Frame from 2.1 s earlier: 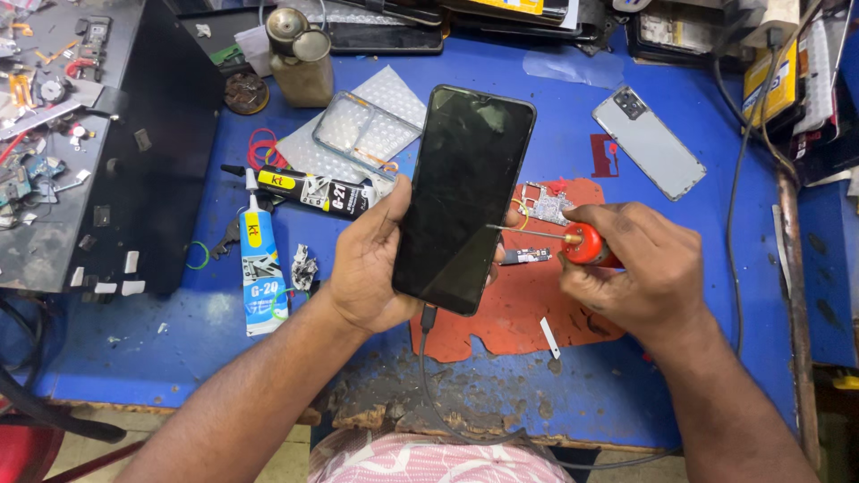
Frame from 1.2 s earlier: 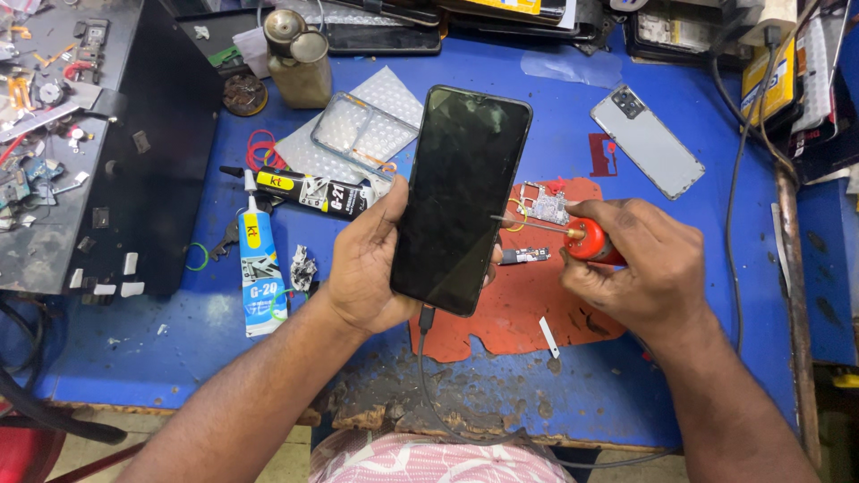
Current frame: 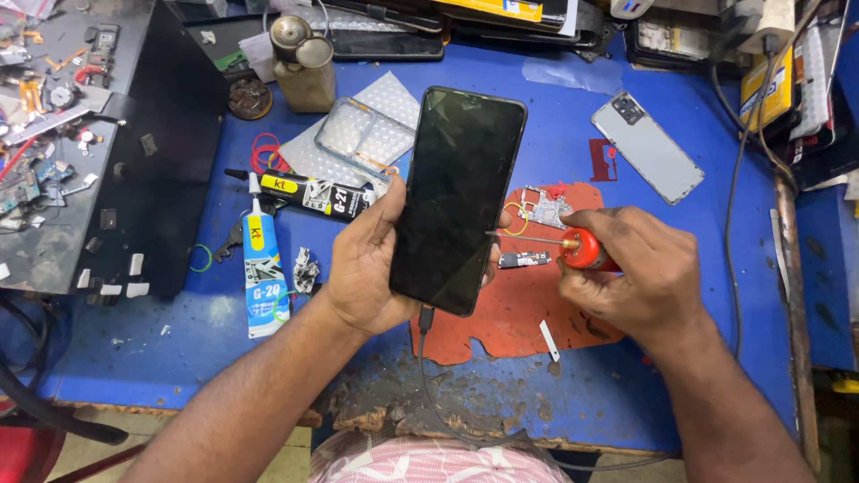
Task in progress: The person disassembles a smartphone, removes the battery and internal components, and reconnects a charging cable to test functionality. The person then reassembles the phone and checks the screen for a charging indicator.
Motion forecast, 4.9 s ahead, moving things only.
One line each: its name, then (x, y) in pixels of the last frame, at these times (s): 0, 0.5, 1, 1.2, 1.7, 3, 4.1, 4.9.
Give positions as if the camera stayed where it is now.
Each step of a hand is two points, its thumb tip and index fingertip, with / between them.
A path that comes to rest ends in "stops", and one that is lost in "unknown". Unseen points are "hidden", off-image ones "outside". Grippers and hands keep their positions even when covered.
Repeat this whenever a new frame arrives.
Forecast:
black smartphone with open back: (458, 201) (458, 200) (459, 200) (461, 201) (477, 214) (487, 213) (542, 244) (550, 251)
red electric glue remover tool: (584, 250) (587, 248) (585, 254) (584, 258) (616, 230) (724, 246) (732, 241) (732, 241)
left hand: (392, 177)/(479, 189) (389, 175)/(482, 188) (392, 172)/(481, 186) (393, 176)/(481, 188) (415, 186)/(501, 205) (436, 197)/(508, 198) (530, 303)/(562, 256) (523, 303)/(564, 265)
right hand: (572, 254)/(579, 217) (574, 251)/(580, 216) (572, 255)/(577, 221) (573, 261)/(574, 226) (600, 230)/(611, 192) (699, 220)/(747, 199) (579, 303)/(589, 170) (584, 311)/(590, 181)

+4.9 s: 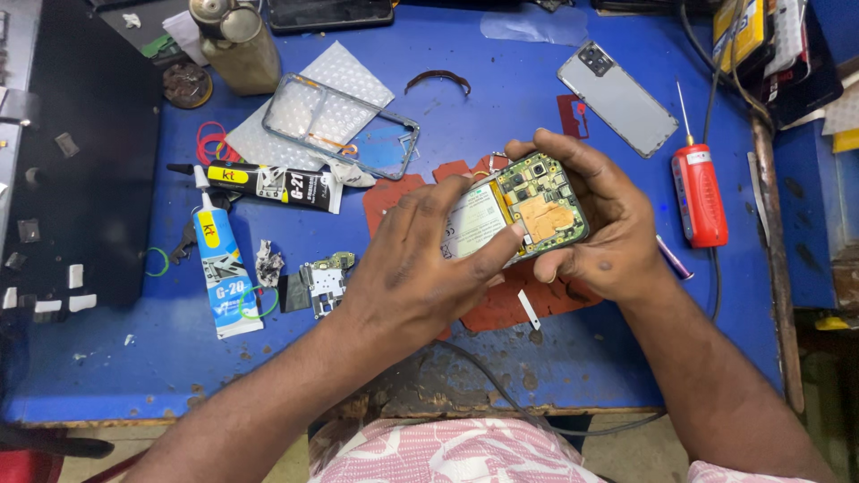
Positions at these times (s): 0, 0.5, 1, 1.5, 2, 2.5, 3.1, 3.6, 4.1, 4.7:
black smartphone with open back: (507, 217) (427, 170) (407, 186) (418, 221) (428, 220) (434, 224) (434, 185) (591, 261) (622, 254) (417, 159)
black charging cable: (494, 381) (494, 381) (494, 381) (494, 381) (494, 381) (494, 381) (494, 381) (553, 359) (527, 358) (475, 357)
left hand: (489, 275)/(520, 231) (380, 197)/(406, 131) (327, 193)/(396, 133) (356, 188)/(447, 203) (367, 188)/(454, 216) (373, 191)/(461, 218) (380, 172)/(423, 142) (565, 243)/(587, 259) (599, 240)/(637, 268) (365, 143)/(431, 135)
right hand: (546, 278)/(544, 137) (552, 216)/(578, 92) (497, 220)/(482, 179) (476, 230)/(472, 233) (478, 240)/(480, 241) (483, 241)/(486, 246) (505, 218)/(493, 213) (566, 358)/(538, 353) (582, 407)/(568, 415) (447, 281)/(461, 275)

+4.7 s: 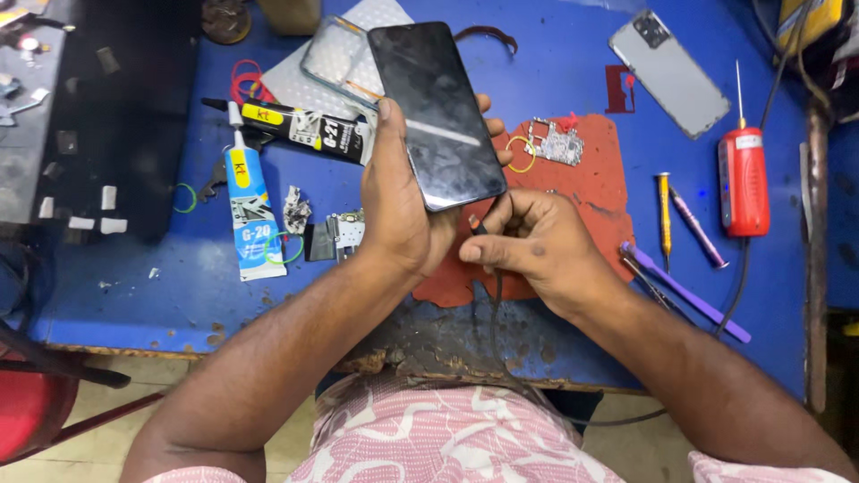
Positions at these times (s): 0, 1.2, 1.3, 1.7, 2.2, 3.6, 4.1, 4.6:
black smartphone with open back: (436, 117) (393, 142) (391, 140) (393, 136) (419, 153) (388, 140) (394, 138) (399, 143)
black charging cable: (497, 322) (497, 329) (499, 326) (457, 359) stops
left hand: (379, 101)/(452, 90) (361, 176)/(388, 131) (356, 176)/(381, 121) (341, 153)/(427, 113) (359, 154)/(455, 133) (325, 151)/(417, 124) (333, 149)/(426, 119) (338, 146)/(439, 123)
right hand: (473, 247)/(488, 241) (457, 254)/(476, 252) (460, 261)/(474, 253) (519, 199)/(515, 192) (527, 190)/(528, 180) (558, 189)/(554, 177) (525, 227)/(518, 206) (531, 215)/(540, 195)

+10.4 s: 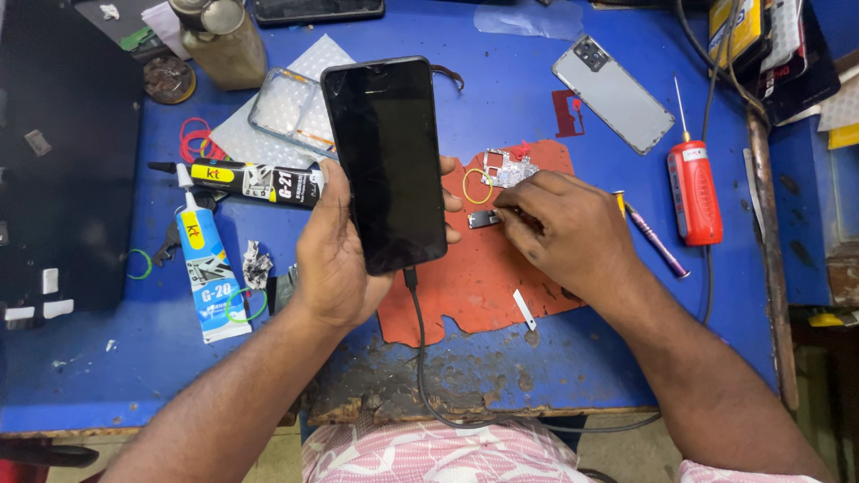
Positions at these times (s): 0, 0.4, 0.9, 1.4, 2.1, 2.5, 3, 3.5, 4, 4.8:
black smartphone with open back: (387, 162) (391, 168) (440, 182) (425, 187) (433, 194) (436, 198) (439, 202) (431, 203) stops
silver Vivo phone battery: hidden hidden hidden (426, 199) (436, 217) (438, 222) (440, 223) (443, 210) (445, 213) (438, 218)
left hand: (323, 159)/(419, 141) (328, 161)/(428, 155) (369, 179)/(449, 163) (449, 233)/(476, 201) (401, 202)/(464, 207) (402, 207)/(463, 209) (405, 209)/(465, 208) (392, 202)/(462, 204) (390, 201)/(460, 201) (397, 205)/(459, 198)
right hand: (504, 214)/(506, 199) (486, 230)/(482, 213) (469, 284)/(453, 206) (446, 290)/(450, 232) (485, 244)/(484, 212) (458, 276)/(459, 220) (458, 267)/(460, 228) (483, 244)/(483, 220) (469, 258)/(482, 228) (458, 272)/(452, 240)

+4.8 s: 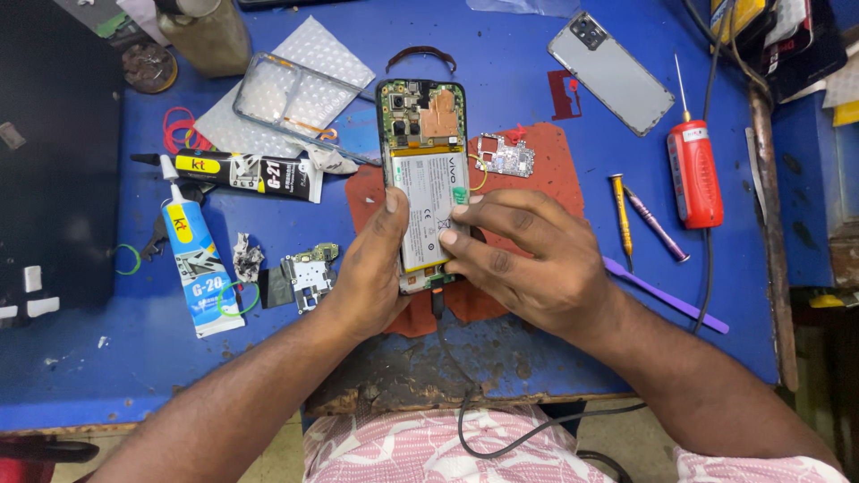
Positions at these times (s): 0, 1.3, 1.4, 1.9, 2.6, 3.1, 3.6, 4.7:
black smartphone with open back: (425, 185) (405, 183) (405, 181) (443, 203) (426, 222) (424, 233) (419, 243) (441, 153)
silver Vivo phone battery: (429, 208) (412, 203) (413, 202) (445, 229) (436, 249) (436, 261) (435, 276) hidden
left hand: (386, 193)/(454, 183) (424, 223)/(449, 182) (426, 227)/(446, 184) (445, 239)/(455, 204) (442, 232)/(457, 221) (428, 220)/(449, 221) (427, 228)/(450, 180) (389, 181)/(385, 119)
right hand: (452, 265)/(444, 233) (492, 214)/(487, 188) (497, 210)/(494, 183) (468, 248)/(463, 222) (463, 264)/(465, 246) (461, 264)/(455, 245) (458, 283)/(451, 260) (508, 207)/(467, 174)

